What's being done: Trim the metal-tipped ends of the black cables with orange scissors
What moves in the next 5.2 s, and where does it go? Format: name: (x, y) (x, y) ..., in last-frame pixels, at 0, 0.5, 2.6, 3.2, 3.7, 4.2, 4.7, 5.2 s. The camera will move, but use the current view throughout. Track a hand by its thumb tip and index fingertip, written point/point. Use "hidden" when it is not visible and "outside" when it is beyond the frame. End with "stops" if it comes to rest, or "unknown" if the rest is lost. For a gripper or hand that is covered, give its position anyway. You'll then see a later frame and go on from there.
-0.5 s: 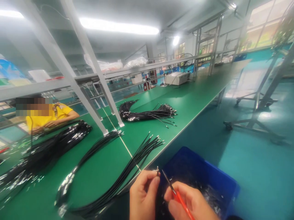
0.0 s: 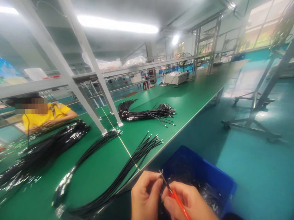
orange scissors: hidden (186, 191) (186, 192) (179, 187) (177, 184) (181, 186) (184, 191) (181, 195)
black metal-tipped cable: (161, 177) (163, 176) (162, 179) (166, 185) (164, 183) (166, 182) (159, 180) (157, 182)
left hand: (161, 178)/(163, 179) (162, 176)/(163, 180) (162, 182)/(161, 187) (168, 189)/(161, 195) (167, 187)/(162, 194) (169, 185)/(161, 193) (161, 184)/(158, 190) (155, 186)/(156, 190)

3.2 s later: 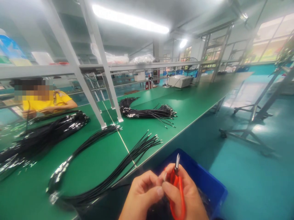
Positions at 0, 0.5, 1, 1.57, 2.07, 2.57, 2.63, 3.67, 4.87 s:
orange scissors: (177, 186) (174, 183) (178, 185) (181, 190) (177, 194) (174, 197) (174, 197) (215, 180) (201, 193)
black metal-tipped cable: (164, 183) (162, 181) (163, 180) (156, 177) (155, 179) (155, 178) (155, 178) (134, 171) hidden
left hand: (165, 187)/(157, 193) (164, 185)/(158, 191) (166, 184)/(157, 191) (158, 182)/(154, 188) (153, 183)/(153, 187) (154, 183)/(154, 187) (153, 184)/(154, 187) (133, 178)/(132, 182) (180, 186)/(170, 189)
right hand: (161, 181)/(168, 174) (163, 181)/(164, 168) (162, 173)/(168, 168) (164, 192)/(164, 179) unknown

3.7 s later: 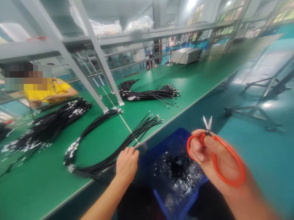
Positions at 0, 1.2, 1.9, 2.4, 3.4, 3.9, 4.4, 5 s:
orange scissors: (214, 152) (198, 163) (189, 163) (185, 157) (185, 159) (185, 158) stops
black metal-tipped cable: hidden (176, 156) (169, 156) (165, 151) (167, 151) (167, 151) (167, 149) (165, 147)
left hand: (137, 153)/(136, 156) (178, 158)/(169, 161) (171, 156)/(169, 158) (165, 144)/(163, 152) (169, 147)/(167, 151) (168, 146)/(165, 149) (165, 149)/(169, 148) (160, 146)/(162, 146)
right hand: (203, 135)/(194, 134) (179, 147)/(186, 144) (173, 149)/(178, 150) (169, 150)/(175, 147) (170, 149)/(174, 147) (172, 148)/(176, 146) (172, 147)/(177, 145) (170, 147)/(174, 145)

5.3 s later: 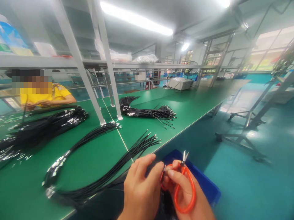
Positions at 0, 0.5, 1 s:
left hand: (154, 170)/(163, 164) (167, 177)/(164, 183) (166, 173)/(161, 182)

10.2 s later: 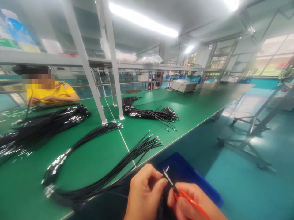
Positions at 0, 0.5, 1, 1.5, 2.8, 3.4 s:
orange scissors: (184, 197) (207, 197) (222, 190) (221, 187) (204, 193) (230, 198)
black metal-tipped cable: (164, 175) (154, 160) (158, 188) (155, 160) hidden hidden
black metal-tipped cable: hidden hidden hidden hidden (163, 181) (166, 201)
left hand: (160, 179)/(160, 185) (157, 166)/(153, 171) (157, 189)/(159, 194) (143, 164)/(140, 164) (155, 189)/(155, 187) (160, 200)/(160, 197)
right hand: (176, 200)/(169, 208) (191, 184)/(185, 183) (198, 170)/(199, 169) (199, 170)/(201, 168) (187, 176)/(188, 176) (207, 175)/(207, 172)

